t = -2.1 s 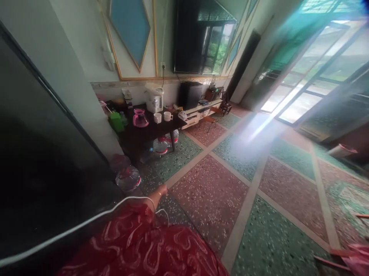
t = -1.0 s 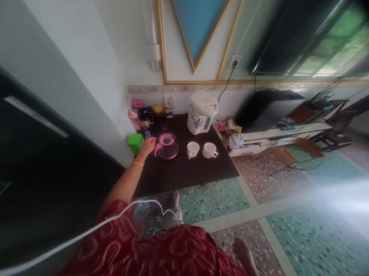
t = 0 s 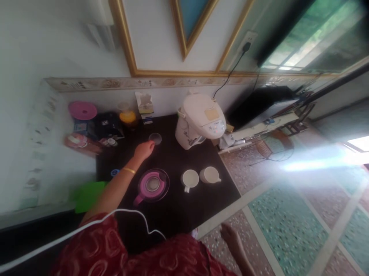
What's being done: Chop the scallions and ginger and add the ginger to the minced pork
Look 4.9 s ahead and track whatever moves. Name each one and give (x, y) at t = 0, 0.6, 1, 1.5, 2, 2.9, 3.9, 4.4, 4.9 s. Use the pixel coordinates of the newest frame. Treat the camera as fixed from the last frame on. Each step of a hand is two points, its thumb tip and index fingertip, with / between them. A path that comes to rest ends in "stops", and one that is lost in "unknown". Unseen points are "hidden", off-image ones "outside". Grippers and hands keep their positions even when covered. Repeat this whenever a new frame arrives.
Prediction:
small clear glass cup: (155, 140) (205, 160) (211, 145) (211, 141) (211, 141) (208, 145) (211, 142) (209, 142) (211, 148)
left hand: (153, 146)/(154, 144) (204, 167)/(202, 166) (218, 146)/(217, 138) (221, 136)/(222, 128) (222, 132)/(221, 126) (222, 129)/(219, 123) (224, 129)/(221, 122) (202, 175)/(201, 176) (221, 178)/(220, 180)

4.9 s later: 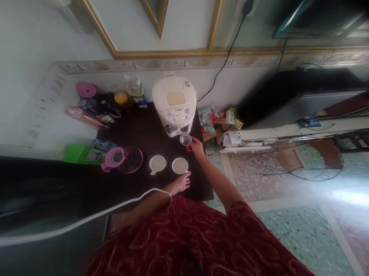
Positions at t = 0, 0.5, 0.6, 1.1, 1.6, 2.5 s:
small clear glass cup: (185, 140) (192, 159) (192, 160) (197, 162) (196, 158) (196, 156)
white mug: (180, 166) (178, 164) (179, 164) (185, 156) (192, 148) (187, 147)
left hand: (190, 173)/(191, 175) (179, 172)/(180, 178) (178, 172)/(178, 178) (181, 161)/(177, 164) (189, 155)/(183, 156) (181, 153)/(178, 159)
right hand: (189, 144)/(189, 138) (195, 162)/(195, 157) (195, 163)/(195, 158) (201, 165)/(201, 159) (198, 162)/(198, 156) (199, 160)/(199, 154)

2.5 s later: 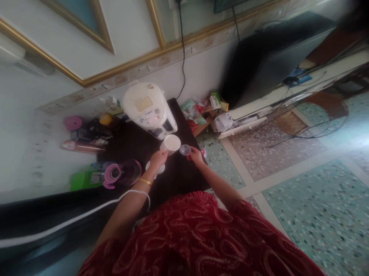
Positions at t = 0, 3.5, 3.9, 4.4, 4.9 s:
small clear glass cup: (185, 150) outside (162, 221) (168, 189) (166, 188)
white mug: (171, 144) (180, 161) stops
right hand: (188, 152)/(188, 147) outside/(116, 274) (169, 223)/(163, 213) (175, 191)/(171, 182) (169, 193)/(171, 184)

